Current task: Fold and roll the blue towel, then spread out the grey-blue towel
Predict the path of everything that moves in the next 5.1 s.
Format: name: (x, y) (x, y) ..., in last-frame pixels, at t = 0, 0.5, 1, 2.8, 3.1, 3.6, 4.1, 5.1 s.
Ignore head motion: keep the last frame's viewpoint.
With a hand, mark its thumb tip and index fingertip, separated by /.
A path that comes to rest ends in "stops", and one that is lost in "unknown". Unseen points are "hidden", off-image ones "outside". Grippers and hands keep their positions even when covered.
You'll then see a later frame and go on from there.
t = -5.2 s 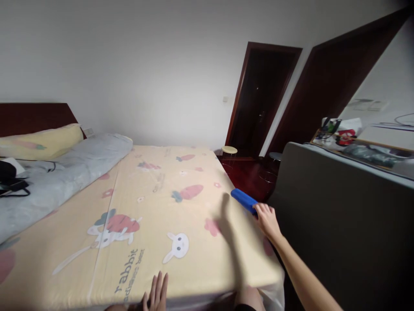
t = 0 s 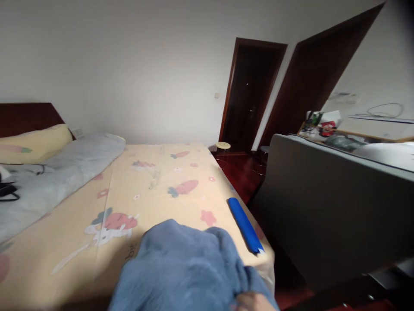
grey-blue towel: hidden (67, 249) (78, 230) (80, 223) (161, 240) (169, 243) (175, 249) (182, 215)
pile of blue and purple towels: hidden (75, 280) (71, 238) stops

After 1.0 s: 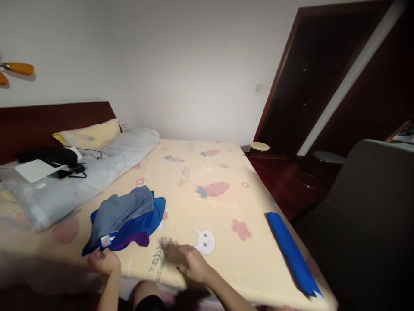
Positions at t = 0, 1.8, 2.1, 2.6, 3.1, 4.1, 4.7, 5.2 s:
grey-blue towel: (122, 213) (124, 209) (193, 246) (200, 249) (207, 259) (215, 222) (210, 211) (210, 235)
left hand: (116, 232)/(112, 231) (146, 190)/(146, 195) (219, 241)/(217, 242) (220, 273)/(214, 274) (191, 241)/(193, 245) (152, 191)/(150, 192) (153, 224)/(155, 224) (139, 253)/(145, 253)
right hand: (180, 268)/(173, 249) (249, 268)/(243, 261) (212, 261)/(212, 240) (232, 267)/(225, 266) (259, 284)/(240, 265) (301, 209)/(290, 202) (289, 246)/(280, 240) (295, 284)/(284, 277)

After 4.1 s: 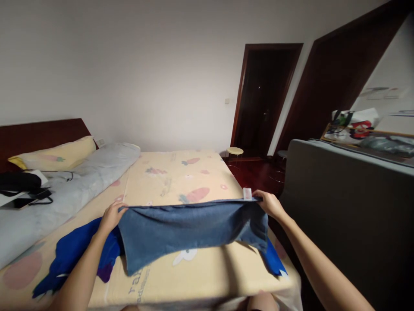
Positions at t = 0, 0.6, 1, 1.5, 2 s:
grey-blue towel: (193, 226) (191, 218) (193, 242) stops
left hand: (129, 206)/(128, 207) (133, 242)/(135, 242) (117, 279)/(125, 277) (133, 273)/(140, 266) (191, 280)/(190, 258)
right hand: (259, 201)/(251, 197) (258, 236)/(251, 234) (268, 271)/(260, 268) (259, 266)/(252, 260) (199, 278)/(197, 260)

